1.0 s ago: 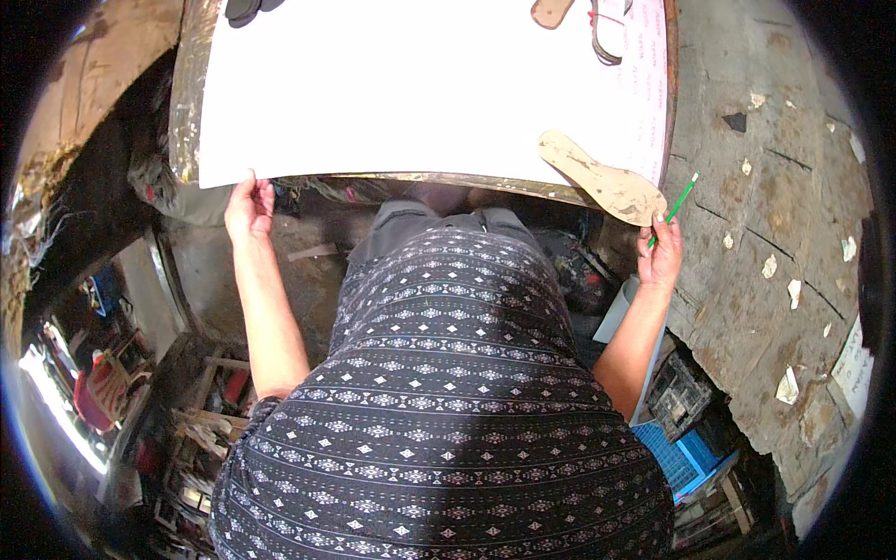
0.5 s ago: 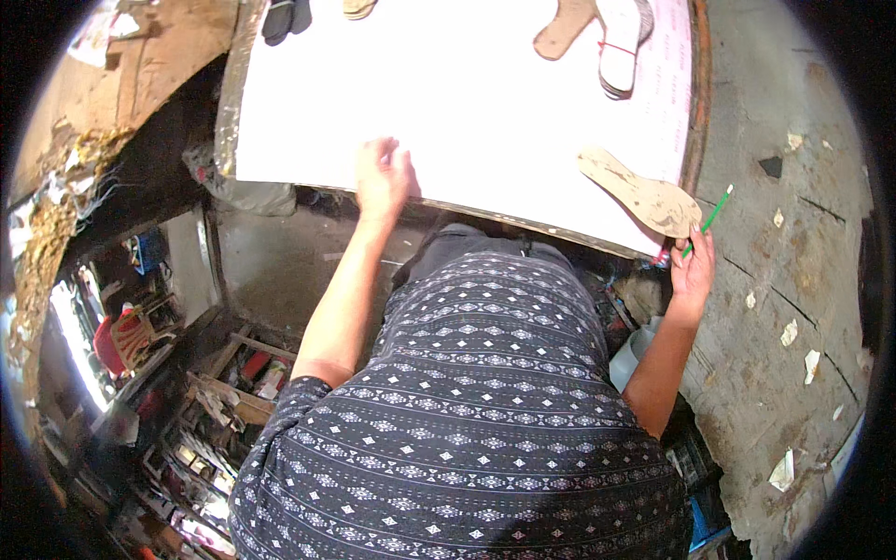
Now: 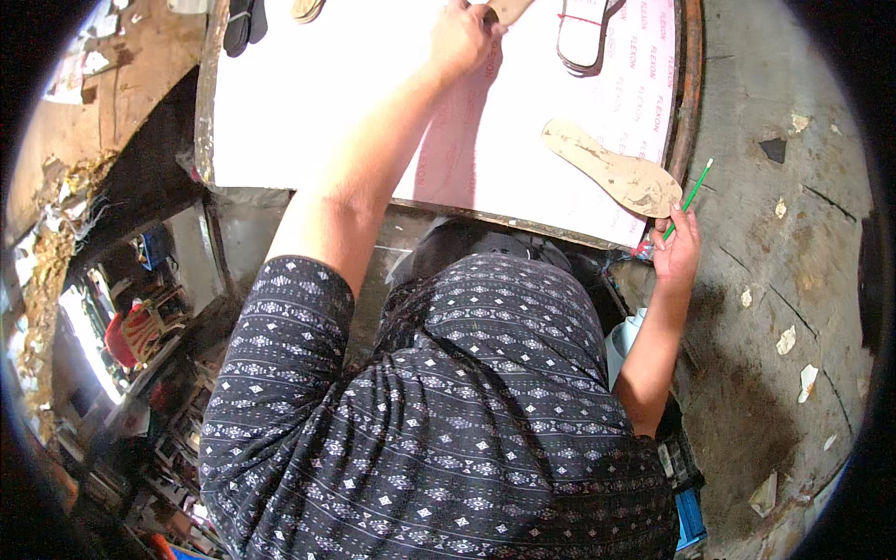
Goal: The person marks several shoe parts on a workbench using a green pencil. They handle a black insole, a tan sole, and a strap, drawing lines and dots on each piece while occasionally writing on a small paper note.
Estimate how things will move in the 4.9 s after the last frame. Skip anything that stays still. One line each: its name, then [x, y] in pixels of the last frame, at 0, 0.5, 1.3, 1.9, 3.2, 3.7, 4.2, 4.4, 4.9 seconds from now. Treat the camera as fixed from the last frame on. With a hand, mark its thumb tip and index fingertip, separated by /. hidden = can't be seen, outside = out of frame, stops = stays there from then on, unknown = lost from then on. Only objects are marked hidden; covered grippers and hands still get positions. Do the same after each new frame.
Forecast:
green pencil: [689, 197] [674, 215] [691, 192] [722, 228] outside outside outside outside [682, 77]
tan sole template with markings: [616, 171] [603, 187] [619, 165] [670, 182] [643, 66] [643, 66] [643, 66] [643, 66] [632, 88]
brown cardboard sole template: [511, 8] outside stops
tied bundle of pink insoles: [585, 25] [573, 10] outside outside stops
large pink Flexon sheet: [441, 98] [441, 98] [458, 88] [488, 58] [495, 25] stops
left hand: [499, 31]/[491, 15] [573, 72]/[535, 28] [381, 184]/[365, 160] [311, 147]/[279, 155] outside stops
right hand: [674, 205]/[675, 200] [662, 221]/[656, 216] [677, 198]/[675, 194] [708, 224]/[708, 224] outside outside outside outside [670, 81]/[676, 82]

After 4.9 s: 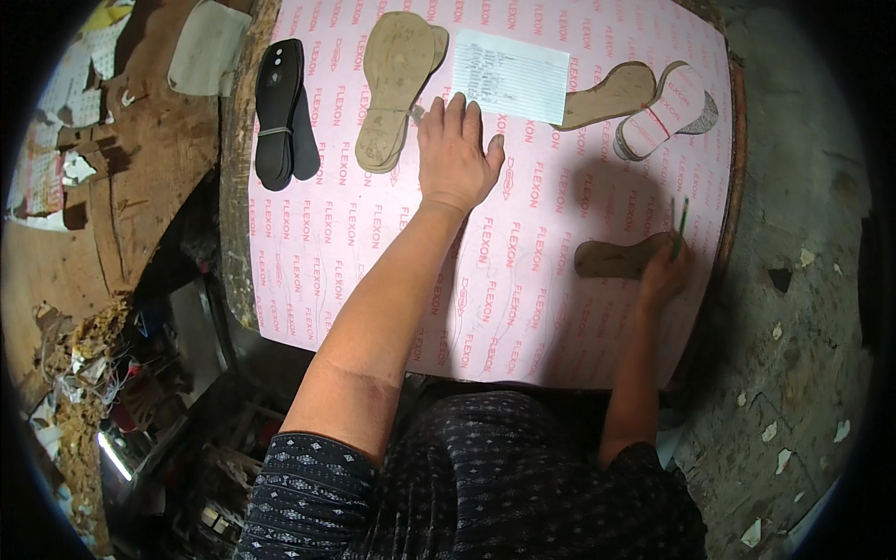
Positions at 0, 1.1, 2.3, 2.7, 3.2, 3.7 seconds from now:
green pencil: [680, 227] [650, 218] [667, 160] [643, 207] [563, 278] [445, 273]
tan sole template with markings: [626, 259] [622, 245] [592, 158] [595, 179] stops
left hand: [497, 140]/[473, 104] [486, 273]/[476, 243] [384, 335]/[367, 323] [439, 443]/[428, 438] [402, 387]/[405, 384] [381, 409]/[382, 410]
right hand: [667, 236]/[674, 231] [649, 239]/[662, 234] [649, 167]/[652, 174] [624, 222]/[620, 212] [553, 270]/[544, 295] [455, 292]/[471, 291]

